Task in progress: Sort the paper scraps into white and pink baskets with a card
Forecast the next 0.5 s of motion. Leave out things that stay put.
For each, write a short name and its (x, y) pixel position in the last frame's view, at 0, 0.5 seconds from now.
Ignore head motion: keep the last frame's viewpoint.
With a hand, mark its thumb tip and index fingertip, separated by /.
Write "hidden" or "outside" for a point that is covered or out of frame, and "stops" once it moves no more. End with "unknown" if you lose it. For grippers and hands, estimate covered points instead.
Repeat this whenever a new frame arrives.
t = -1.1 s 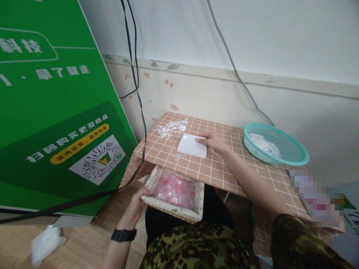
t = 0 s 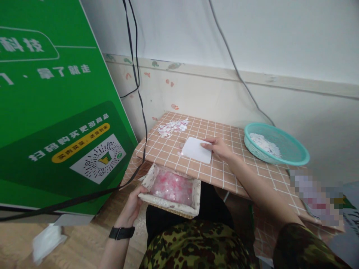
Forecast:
white card: (197, 150) (188, 160)
right hand: (203, 143)/(201, 141) (195, 153)/(191, 150)

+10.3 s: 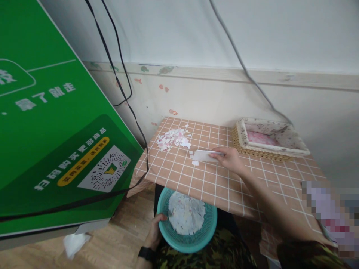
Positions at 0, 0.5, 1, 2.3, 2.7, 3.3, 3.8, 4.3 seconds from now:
white card: (205, 156) (203, 151) (198, 148) (203, 159) (201, 154) (201, 163) (195, 164) (215, 168)
round teal plastic basket: (187, 217) (187, 216) (187, 216) (186, 216) (186, 216) (186, 216) (185, 216) (178, 219)
small bunch of white paper scraps: (194, 160) (194, 161) (194, 161) (192, 162) (192, 162) (192, 167) (191, 168) (191, 171)
left hand: (167, 216)/(171, 209) (167, 217)/(171, 209) (166, 216)/(170, 209) (167, 216)/(171, 209) (166, 216)/(170, 210) (166, 215)/(170, 211) (165, 214)/(169, 210) (157, 212)/(161, 211)
right hand: (211, 154)/(210, 153) (209, 149)/(207, 148) (204, 145)/(202, 145) (213, 160)/(209, 158) (209, 157)/(206, 155) (210, 167)/(207, 164) (203, 166)/(199, 163) (221, 165)/(221, 161)

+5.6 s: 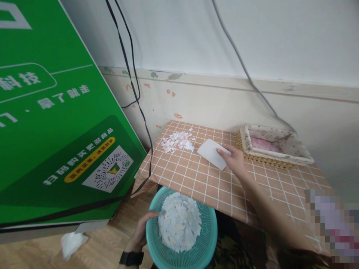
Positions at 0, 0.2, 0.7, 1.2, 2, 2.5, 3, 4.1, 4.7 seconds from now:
white card: (214, 154) (203, 163) (210, 152) (197, 144) (200, 144) (204, 143) (198, 147) (180, 161) (191, 173)
round teal plastic basket: (181, 227) (181, 227) (184, 226) (186, 225) stops
right hand: (220, 149)/(219, 146) (208, 159)/(206, 155) (215, 148)/(215, 145) (201, 140)/(199, 138) (203, 141)/(201, 139) (205, 139)/(203, 138) (200, 142)/(199, 141) (186, 164)/(185, 162) (202, 186)/(194, 184)

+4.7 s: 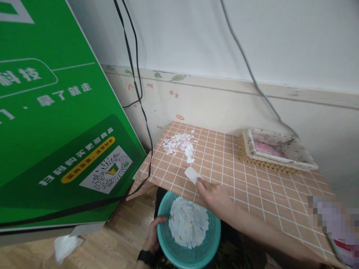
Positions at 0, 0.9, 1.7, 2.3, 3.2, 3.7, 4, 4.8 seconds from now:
white card: (194, 176) hidden (195, 163) (190, 162) (218, 170) (204, 158) (206, 157) (211, 159)

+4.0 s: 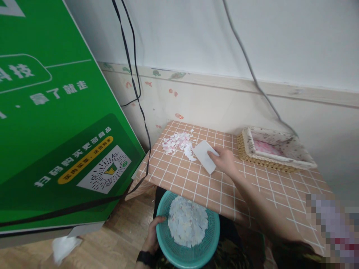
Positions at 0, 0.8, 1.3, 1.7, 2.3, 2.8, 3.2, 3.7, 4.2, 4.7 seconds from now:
white card: (206, 156) (210, 158) (203, 150) (204, 153) (203, 150) (204, 152) (202, 152) (216, 144) (207, 152) (216, 166)
right hand: (209, 152)/(208, 151) (215, 153)/(214, 152) (208, 146)/(206, 145) (209, 149)/(208, 150) (209, 146)/(207, 146) (209, 147)/(208, 146) (207, 148)/(206, 148) (221, 143)/(219, 142) (216, 154)/(210, 153) (222, 161)/(218, 158)

